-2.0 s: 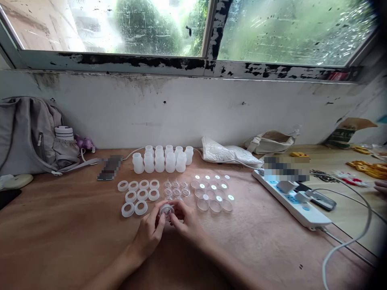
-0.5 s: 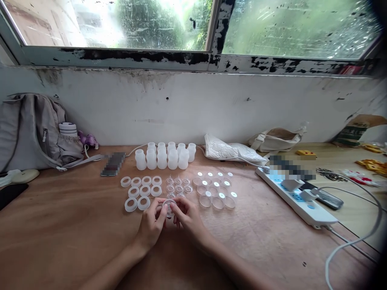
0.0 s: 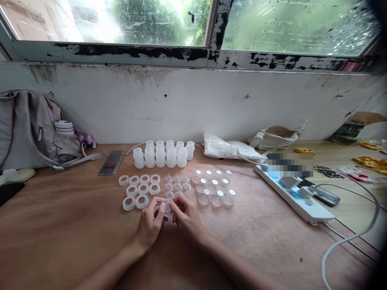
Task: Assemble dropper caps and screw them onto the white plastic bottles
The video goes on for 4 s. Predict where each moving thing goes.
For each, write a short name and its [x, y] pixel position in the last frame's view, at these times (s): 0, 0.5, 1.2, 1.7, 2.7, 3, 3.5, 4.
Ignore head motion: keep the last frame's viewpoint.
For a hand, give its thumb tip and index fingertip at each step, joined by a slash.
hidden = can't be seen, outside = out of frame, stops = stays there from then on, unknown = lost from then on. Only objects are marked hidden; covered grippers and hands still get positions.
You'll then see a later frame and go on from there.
left hand: [166, 203]/[168, 206] [166, 204]/[167, 208] [163, 200]/[166, 200] [162, 199]/[168, 199] [165, 197]/[168, 207] [166, 198]/[168, 208] [165, 200]/[168, 200] [165, 201]/[168, 194]
right hand: [171, 201]/[169, 207] [169, 203]/[168, 207] [175, 198]/[168, 197] [168, 208]/[166, 205] [170, 211]/[171, 219] [172, 207]/[176, 215] [171, 209]/[175, 215] [177, 194]/[176, 196]

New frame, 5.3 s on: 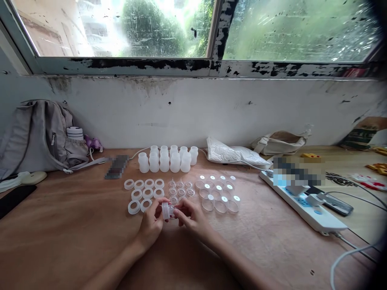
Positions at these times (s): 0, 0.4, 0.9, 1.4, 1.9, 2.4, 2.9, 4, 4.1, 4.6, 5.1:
white collar ring with clear nipple: [167, 211] [176, 207] [178, 195] [181, 197] [183, 193] [179, 202] [176, 202] [177, 206] [180, 208] [185, 210] [185, 209]
white plastic bottle: [143, 164] [143, 164] [143, 163] [140, 163] [165, 207] [163, 208] [163, 210] [165, 224] [169, 223] [173, 232] [176, 222]
left hand: [168, 211]/[170, 204] [158, 198]/[162, 195] [148, 165]/[138, 156] [145, 163]/[136, 158] [168, 213]/[166, 193] [165, 216]/[166, 197] [165, 216]/[166, 197] [170, 214]/[175, 212] [175, 217]/[178, 214] [179, 223]/[183, 228] [186, 230]/[183, 207]
right hand: [175, 210]/[176, 213] [183, 199]/[193, 212] [185, 196]/[185, 198] [186, 196]/[185, 197] [192, 194]/[193, 196] [187, 198]/[187, 198] [185, 198]/[186, 201] [182, 206]/[178, 193] [182, 202]/[177, 201] [178, 207]/[178, 208] [178, 205]/[179, 206]

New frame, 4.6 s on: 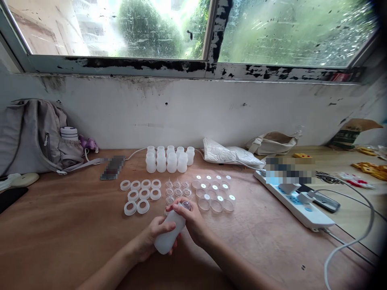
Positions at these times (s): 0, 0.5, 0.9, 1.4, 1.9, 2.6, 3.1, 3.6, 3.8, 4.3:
white collar ring with clear nipple: [181, 209] [181, 209] [173, 201] [172, 198] [171, 199] [173, 201] [170, 205] stops
white plastic bottle: [169, 232] [172, 222] [165, 215] [163, 213] [162, 213] [159, 209] [157, 211] [156, 212] [155, 212] [156, 214]
clear dome cap: [205, 203] [205, 203] [205, 203] [202, 201] [200, 193] [182, 196] [179, 201] stops
left hand: [175, 223]/[180, 227] [182, 230]/[179, 207] [174, 217]/[170, 205] [172, 215]/[168, 204] [171, 216]/[167, 202] [167, 216]/[162, 202] [165, 218]/[160, 204] [164, 219]/[158, 205] [164, 218]/[158, 205] [165, 221]/[160, 206]
right hand: [174, 206]/[174, 208] [175, 205]/[175, 206] [197, 185]/[192, 185] [202, 197]/[200, 197] [200, 196]/[199, 191] [184, 194]/[185, 197] [182, 197]/[183, 200] [181, 198]/[184, 201] [182, 198]/[183, 201] [180, 201]/[183, 204]

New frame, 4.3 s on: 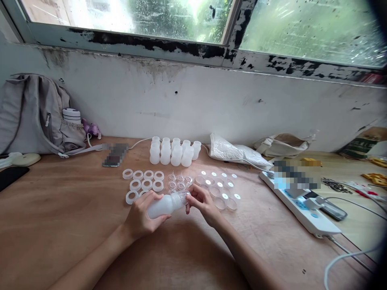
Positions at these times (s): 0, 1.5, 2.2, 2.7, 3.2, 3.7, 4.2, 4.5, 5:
white collar ring with clear nipple: [177, 201] [190, 225] [131, 153] [140, 143] stops
white plastic bottle: [161, 207] [172, 224] [140, 166] [142, 152] [144, 154] stops
clear dome cap: [183, 198] [197, 225] [128, 148] [140, 140] stops
white collar ring: [145, 197] [145, 197] [145, 197] [145, 197] [145, 197] [147, 198] [163, 201] [178, 194] [174, 197]
clear silicone nipple: hidden hidden [171, 206] [171, 206] [171, 206] [172, 207] [178, 201] [183, 194] [177, 196]
left hand: [168, 214]/[164, 199] [174, 234]/[177, 212] [141, 162]/[143, 161] [145, 159]/[141, 149] [145, 160]/[139, 147] [151, 203]/[153, 201] [169, 204]/[172, 193] [183, 198]/[179, 189] [179, 201]/[176, 191]
right hand: [186, 196]/[189, 198] [186, 196]/[183, 214] [194, 183]/[191, 194] [191, 182]/[190, 195] [190, 186]/[191, 197] [180, 208]/[176, 200] [178, 205]/[177, 199] [185, 199]/[182, 192] [181, 204]/[177, 192]

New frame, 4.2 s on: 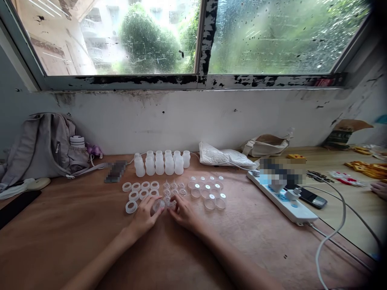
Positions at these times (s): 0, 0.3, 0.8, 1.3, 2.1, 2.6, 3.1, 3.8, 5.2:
white collar ring: [158, 206] [170, 198] [167, 201] [169, 203] [168, 201] [168, 204] stops
left hand: [162, 207]/[164, 198] [173, 200]/[171, 194] [170, 203]/[168, 196] [168, 202]/[171, 198] [168, 203]/[168, 202] [167, 208]/[168, 203] [168, 205]/[168, 204] [168, 202]/[168, 206] [167, 206]/[170, 204]
right hand: [171, 208]/[170, 203] [177, 202]/[173, 196] [172, 206]/[169, 197] [170, 202]/[172, 204] [171, 204]/[170, 199] [171, 207]/[169, 202] [170, 204]/[169, 204] [170, 202]/[170, 206] [171, 207]/[171, 207]

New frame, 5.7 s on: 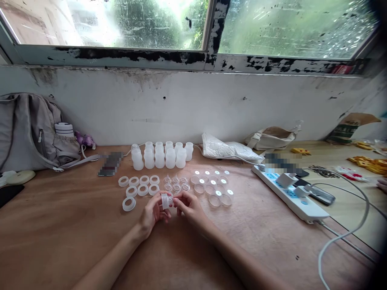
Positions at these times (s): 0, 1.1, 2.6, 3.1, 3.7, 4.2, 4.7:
white collar ring: [164, 201] [180, 190] [180, 187] [175, 193] stops
clear silicone nipple: [171, 201] [184, 190] [185, 187] [180, 191] stops
white plastic bottle: [149, 160] [150, 160] [162, 197] [158, 200] stops
left hand: [164, 196]/[170, 196] [151, 160]/[148, 152] [165, 202]/[159, 186] [162, 206]/[161, 191] stops
right hand: [174, 199]/[174, 202] [188, 186]/[187, 192] [189, 184]/[188, 185] [185, 189]/[183, 189] [186, 189]/[185, 194] [185, 190]/[182, 189] [185, 190]/[184, 196]

